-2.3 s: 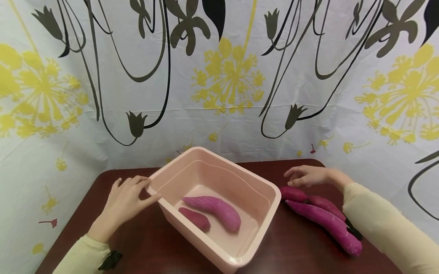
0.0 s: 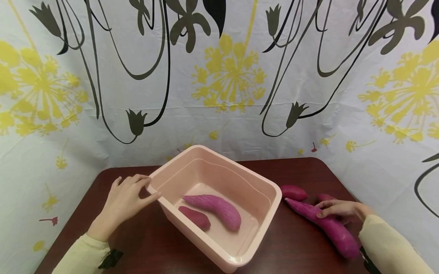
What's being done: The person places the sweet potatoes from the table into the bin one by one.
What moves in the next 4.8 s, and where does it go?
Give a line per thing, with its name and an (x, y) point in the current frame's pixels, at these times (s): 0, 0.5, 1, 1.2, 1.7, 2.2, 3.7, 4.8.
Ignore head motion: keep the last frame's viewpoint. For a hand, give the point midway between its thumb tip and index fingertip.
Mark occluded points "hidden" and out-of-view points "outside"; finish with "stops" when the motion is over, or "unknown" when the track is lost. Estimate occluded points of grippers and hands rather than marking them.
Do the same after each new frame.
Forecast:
large long purple sweet potato: (324, 221) (323, 223) (322, 224) (321, 224) (321, 217) (322, 204) (321, 168) (284, 154)
right hand: (322, 214) (320, 216) (317, 217) (316, 217) (316, 210) (317, 198) (315, 161) (279, 149)

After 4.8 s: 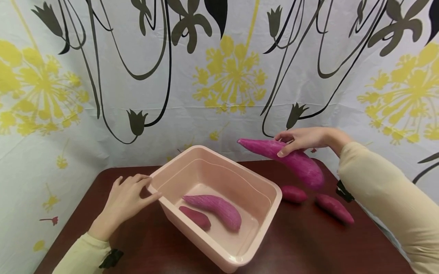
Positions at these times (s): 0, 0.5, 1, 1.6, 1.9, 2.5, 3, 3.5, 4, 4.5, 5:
large long purple sweet potato: (285, 155) (264, 153) (242, 153) (220, 162) (215, 166) (212, 179) (210, 198) (211, 206) (211, 213) (210, 218) (208, 224)
right hand: (280, 149) (259, 149) (237, 151) (216, 159) (211, 164) (208, 176) (208, 194) (208, 204) (206, 210) (204, 213) (202, 218)

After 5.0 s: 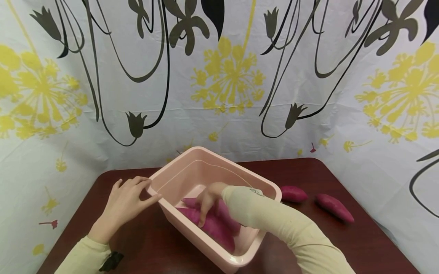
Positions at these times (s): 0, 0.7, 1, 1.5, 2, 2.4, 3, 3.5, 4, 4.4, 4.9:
right hand: (202, 219) (202, 206) (205, 194) (215, 178) (235, 165) (250, 161) (269, 160) (277, 168) (279, 175) (279, 178) (281, 184)

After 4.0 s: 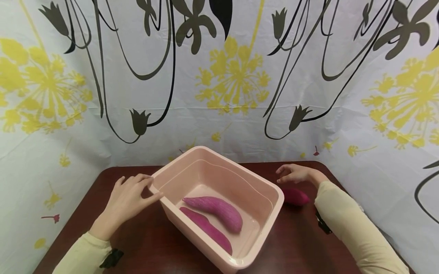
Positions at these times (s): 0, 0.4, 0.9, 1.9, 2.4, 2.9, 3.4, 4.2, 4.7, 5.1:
short plump crimson sweet potato: (296, 197) (296, 197) (296, 197) (296, 202) (295, 205) (296, 202) (299, 194) (304, 183) (308, 178) (305, 172)
right hand: (282, 178) (281, 180) (283, 186) (290, 197) (289, 200) (291, 196) (295, 190) (301, 178) (304, 173) (302, 166)

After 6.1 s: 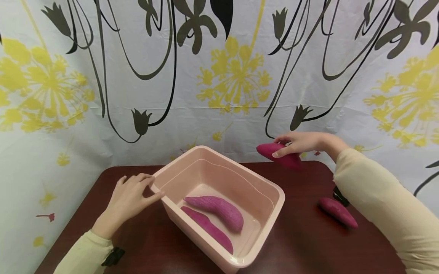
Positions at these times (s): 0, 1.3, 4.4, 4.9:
short plump crimson sweet potato: (279, 155) (235, 157) (208, 203) (210, 206)
right hand: (277, 151) (232, 156) (208, 203) (209, 207)

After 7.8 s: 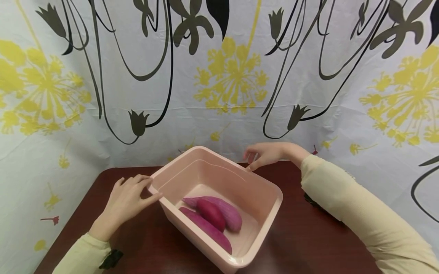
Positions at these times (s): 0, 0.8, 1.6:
right hand: (250, 165) (284, 168) (311, 183)

